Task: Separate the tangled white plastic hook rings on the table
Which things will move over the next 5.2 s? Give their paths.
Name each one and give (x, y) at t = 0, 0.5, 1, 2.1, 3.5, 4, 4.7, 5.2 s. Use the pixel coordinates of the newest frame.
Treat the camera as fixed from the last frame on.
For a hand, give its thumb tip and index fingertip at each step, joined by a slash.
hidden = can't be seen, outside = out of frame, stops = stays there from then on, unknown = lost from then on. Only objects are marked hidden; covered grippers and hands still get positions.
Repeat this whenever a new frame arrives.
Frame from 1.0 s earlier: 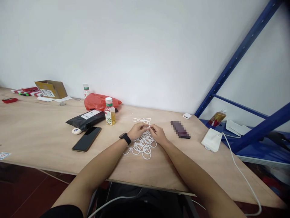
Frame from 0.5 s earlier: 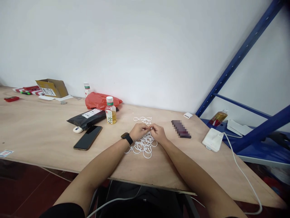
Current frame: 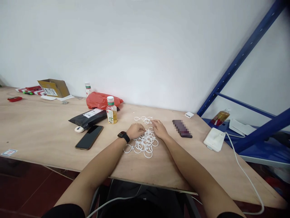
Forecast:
white plastic hook ring: (146, 122) (146, 122) (146, 122) (149, 128) hidden hidden hidden hidden
white plastic hook ring: hidden hidden hidden hidden (146, 121) (147, 125) (148, 126) (155, 129)
left hand: (144, 130)/(145, 131) (147, 132)/(147, 132) (146, 131)/(147, 132) (150, 129)/(148, 131) (144, 126)/(144, 123) (147, 126)/(149, 124) (143, 127)/(147, 126) (146, 127)/(144, 129)
right hand: (154, 125)/(150, 121) (152, 127)/(150, 123) (154, 126)/(153, 126) (151, 129)/(148, 129) (150, 126)/(149, 122) (149, 127)/(147, 126) (148, 125)/(147, 123) (155, 123)/(154, 123)

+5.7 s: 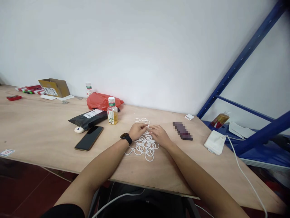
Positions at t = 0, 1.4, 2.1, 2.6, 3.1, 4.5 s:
white plastic hook ring: (144, 119) (144, 119) (144, 119) (144, 119) (144, 119) (149, 130)
left hand: (146, 128)/(148, 125) (144, 131)/(149, 131) (146, 126)/(148, 123) (145, 127)/(147, 125) (143, 127)/(145, 128) (147, 130)/(150, 129)
right hand: (150, 133)/(146, 132) (152, 124)/(150, 122) (152, 129)/(150, 130) (150, 133)/(146, 133) (148, 134)/(145, 135) (150, 129)/(149, 131)

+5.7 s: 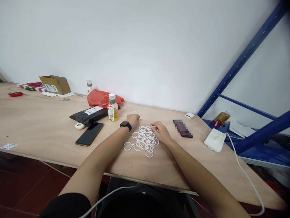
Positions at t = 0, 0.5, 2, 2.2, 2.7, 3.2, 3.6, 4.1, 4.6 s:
pile of white plastic hook rings: (145, 140) (145, 140) (145, 140) (145, 140) (147, 140) (149, 134) (149, 138) (149, 140) (149, 140)
white plastic hook ring: (139, 118) (150, 124) (148, 125) (147, 126) hidden hidden hidden hidden hidden
left hand: (139, 119)/(140, 118) (149, 126)/(151, 124) (146, 126)/(149, 125) (145, 125)/(148, 125) (141, 150)/(146, 128) (149, 136)/(149, 127) (147, 131)/(149, 130) (147, 128)/(148, 125) (150, 127)/(150, 127)
right hand: (152, 127)/(150, 125) (152, 125)/(151, 126) (149, 128)/(145, 128) (148, 127)/(145, 127) (150, 146)/(147, 128) (149, 137)/(148, 127) (152, 129)/(150, 126) stops

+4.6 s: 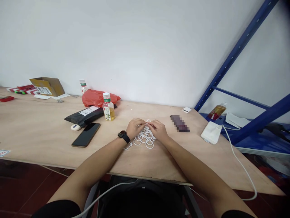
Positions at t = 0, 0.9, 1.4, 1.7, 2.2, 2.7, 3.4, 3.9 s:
white plastic hook ring: (148, 122) (152, 119) stops
right hand: (148, 125)/(146, 123) (154, 121)/(152, 120) (151, 126)/(151, 127) (150, 126)/(151, 128) (149, 124)/(148, 125) (148, 125)/(147, 124) (147, 129)/(143, 128) (149, 122)/(148, 121)

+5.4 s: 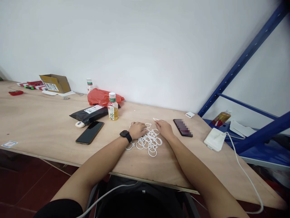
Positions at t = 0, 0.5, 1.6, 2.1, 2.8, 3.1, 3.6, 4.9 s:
white plastic hook ring: (148, 125) (147, 127) (148, 125) (147, 125) (151, 119) stops
white plastic hook ring: hidden hidden hidden hidden hidden (151, 129) (150, 129) (155, 123)
left hand: (148, 131)/(147, 129) (147, 130)/(148, 127) (150, 126)/(150, 124) (150, 129)/(150, 121) (148, 132)/(147, 132) (148, 128)/(150, 127) (150, 127)/(151, 127) (146, 125)/(147, 124)
right hand: (157, 123)/(154, 121) (151, 128)/(150, 127) (150, 124)/(149, 124) (151, 124)/(151, 123) (154, 133)/(152, 132) (153, 127)/(151, 127) (151, 128)/(148, 128) (156, 123)/(154, 123)

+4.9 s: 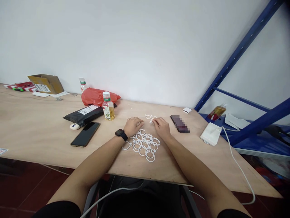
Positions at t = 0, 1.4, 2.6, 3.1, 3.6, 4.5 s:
white plastic hook ring: hidden (145, 127) (147, 125) (147, 124) (151, 119) (156, 123)
right hand: (153, 121)/(151, 121) (146, 128)/(143, 127) (148, 125)/(146, 125) (148, 126)/(147, 126) (152, 122)/(150, 121) (147, 127)/(145, 126)

